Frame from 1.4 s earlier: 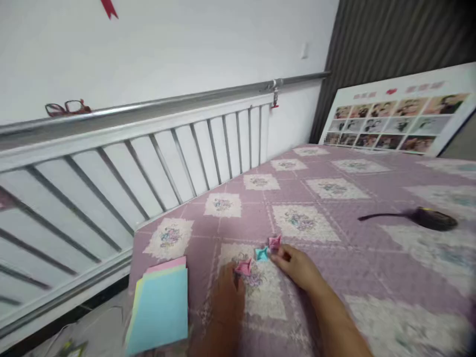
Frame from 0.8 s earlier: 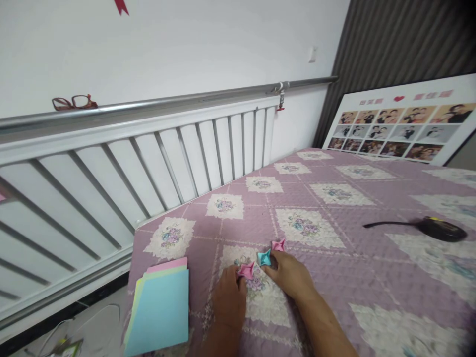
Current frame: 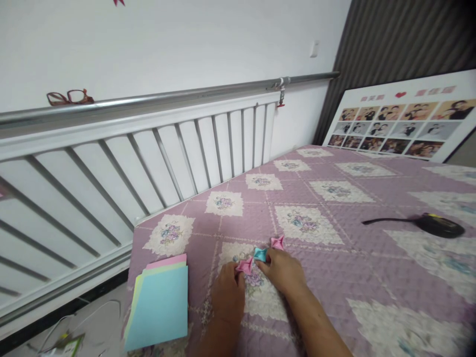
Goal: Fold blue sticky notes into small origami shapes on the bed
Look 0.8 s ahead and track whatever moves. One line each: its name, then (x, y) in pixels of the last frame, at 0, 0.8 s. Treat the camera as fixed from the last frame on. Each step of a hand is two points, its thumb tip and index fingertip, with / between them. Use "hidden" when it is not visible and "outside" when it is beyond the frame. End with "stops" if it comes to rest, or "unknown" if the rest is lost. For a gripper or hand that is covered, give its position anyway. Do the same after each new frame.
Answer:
right hand: (260, 260)/(268, 263) (277, 246)/(285, 231)

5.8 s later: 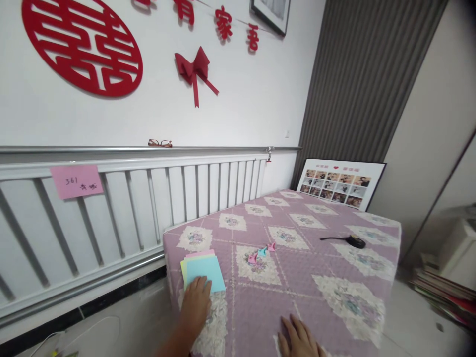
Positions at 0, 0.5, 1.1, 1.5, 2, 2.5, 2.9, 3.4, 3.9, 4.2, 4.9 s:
blue paper sheet: (205, 274) (204, 271) (205, 270) (206, 274) (238, 330) (244, 346) (246, 355) (247, 350) (247, 345) stops
left hand: (205, 301)/(212, 283) (200, 288)/(204, 290) (204, 283)/(201, 280) (205, 282)/(201, 278) outside outside outside outside outside outside/(256, 353) outside/(255, 349)

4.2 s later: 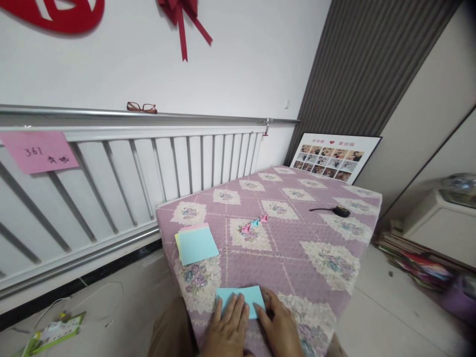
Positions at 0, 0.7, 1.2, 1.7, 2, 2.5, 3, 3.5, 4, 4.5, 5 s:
right hand: (259, 304)/(259, 290) (259, 302)/(258, 292) (257, 302)/(258, 293) (258, 301)/(259, 293) (258, 303)/(259, 294) (260, 303)/(260, 295) (265, 304)/(263, 293) (254, 307)/(250, 316) (245, 306)/(248, 304) (250, 308)/(257, 301) (268, 309)/(273, 301)

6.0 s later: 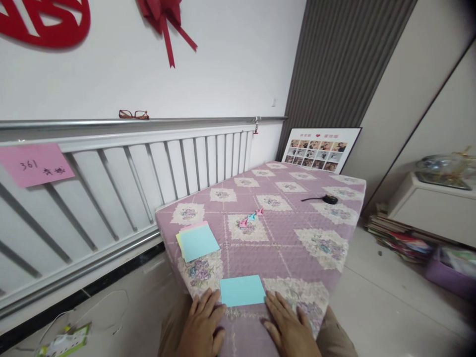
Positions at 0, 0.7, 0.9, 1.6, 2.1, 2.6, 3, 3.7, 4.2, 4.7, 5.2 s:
blue paper sheet: (242, 291) (242, 291) (242, 291) (242, 290) (242, 289) (242, 290) (238, 290) (246, 320) (248, 329) (246, 321) (245, 320)
left hand: (215, 333)/(227, 308) (215, 332)/(226, 309) (215, 332)/(227, 310) (217, 310)/(224, 299) (227, 306)/(228, 306) (227, 304)/(226, 305) (225, 310)/(227, 314) (228, 348)/(235, 322) (228, 346)/(241, 339) (233, 331)/(234, 340) (234, 328)/(232, 339)
right hand: (266, 320)/(263, 298) (263, 316)/(260, 300) (271, 307)/(266, 297) (242, 307)/(235, 298) (243, 307)/(237, 301) (243, 307)/(237, 301) (241, 307)/(239, 311) (263, 330)/(252, 326) (268, 348)/(255, 336) (259, 330)/(260, 336) (257, 325)/(261, 333)

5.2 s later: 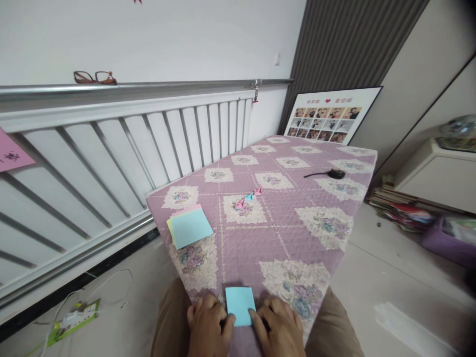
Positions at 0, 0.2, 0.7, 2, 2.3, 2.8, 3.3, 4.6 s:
left hand: (227, 315)/(226, 325) (227, 315)/(225, 325) (227, 314)/(235, 308) (236, 321)/(250, 314) (237, 321)/(250, 316) (235, 319)/(248, 316) (240, 323)/(251, 318) (231, 319)/(241, 314)
right hand: (252, 312)/(256, 319) (252, 311)/(257, 319) (251, 309)/(257, 319) (255, 315)/(258, 324) (256, 315)/(259, 326) (257, 317)/(260, 327) (258, 317)/(250, 299) (249, 323)/(249, 300)

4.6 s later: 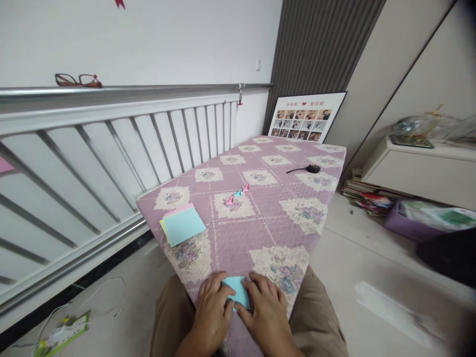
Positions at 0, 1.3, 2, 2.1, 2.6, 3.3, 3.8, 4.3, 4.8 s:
blue paper sheet: (237, 293) (235, 293) (235, 292) (236, 293) (235, 293) (234, 293) (239, 287) (242, 301) (248, 302)
left hand: (226, 301)/(235, 296) (227, 320)/(231, 309) (230, 322)/(237, 312) (229, 322)/(236, 312) (227, 322)/(238, 309) (223, 324)/(234, 312) (214, 326)/(223, 310) (222, 321)/(229, 307) (231, 319)/(239, 318)
right hand: (243, 302)/(242, 283) (257, 306)/(243, 286) (250, 305)/(243, 286) (247, 305)/(243, 285) (260, 303)/(252, 284) (249, 301)/(248, 299) (250, 298)/(250, 302) (255, 318)/(247, 316) (258, 327)/(248, 319)

